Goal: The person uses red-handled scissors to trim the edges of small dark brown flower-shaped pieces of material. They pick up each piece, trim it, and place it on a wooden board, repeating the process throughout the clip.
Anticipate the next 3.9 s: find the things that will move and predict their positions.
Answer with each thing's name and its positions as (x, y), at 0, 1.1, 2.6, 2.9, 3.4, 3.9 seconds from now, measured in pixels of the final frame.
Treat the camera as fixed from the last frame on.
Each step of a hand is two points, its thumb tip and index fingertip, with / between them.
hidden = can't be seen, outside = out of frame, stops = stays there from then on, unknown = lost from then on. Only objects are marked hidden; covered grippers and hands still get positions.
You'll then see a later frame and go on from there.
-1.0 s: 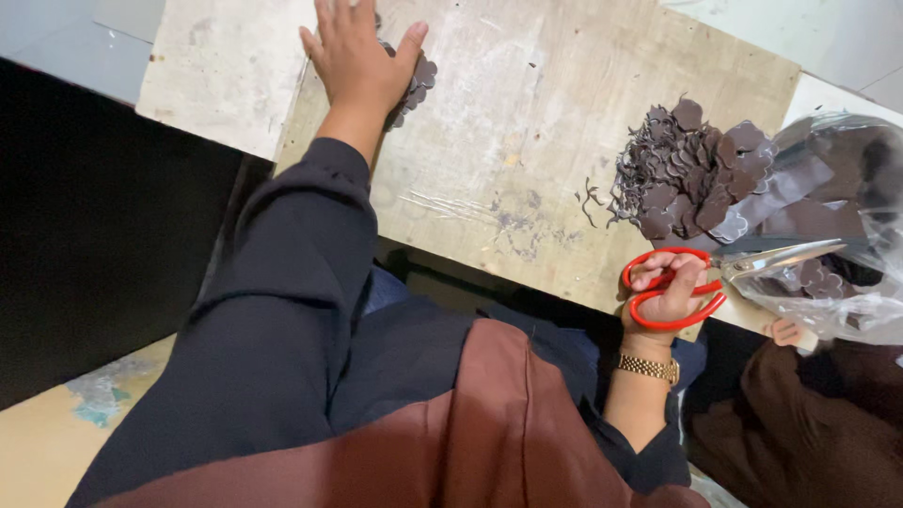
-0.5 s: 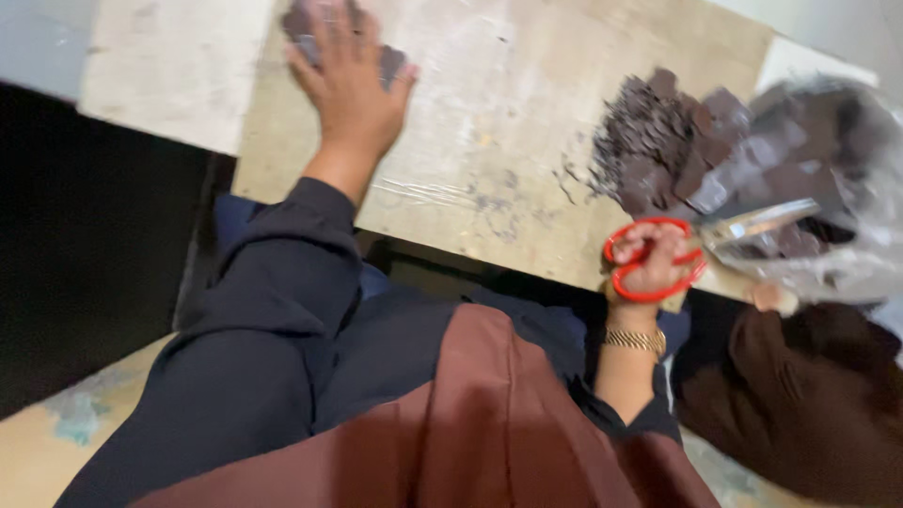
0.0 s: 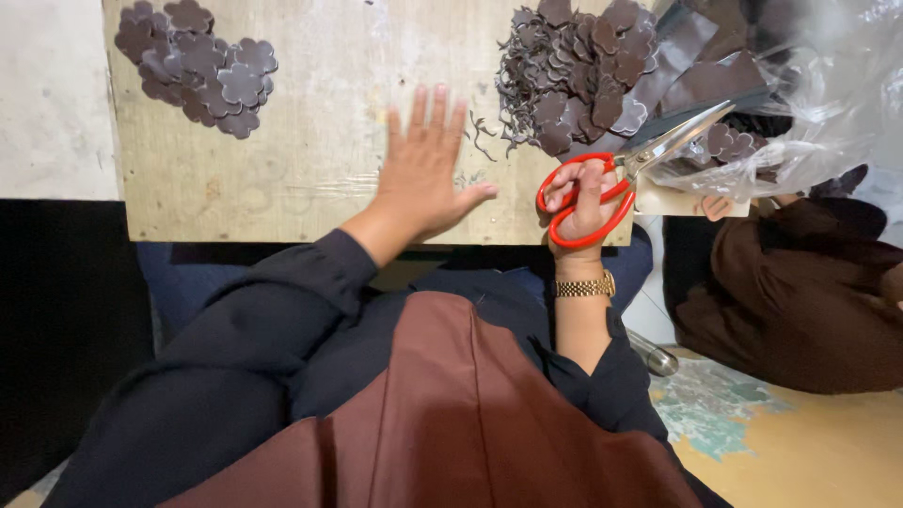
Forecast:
red-handled scissors: (625, 168) (637, 164) (645, 159) (647, 159) (650, 156) (549, 129)
small dark brown piece with flower outline: hidden (430, 77) (411, 130) (414, 109) (428, 117) (400, 98)
left hand: (494, 191)/(457, 97) (405, 90)/(403, 71) (405, 135)/(400, 119) (408, 133)/(394, 135) (401, 127)/(414, 104) (375, 110)/(362, 78)
right hand: (601, 166)/(573, 179) (609, 156)/(576, 176) (616, 149)/(591, 164) (618, 149)/(594, 165) (619, 148)/(606, 156) (510, 161)/(517, 161)

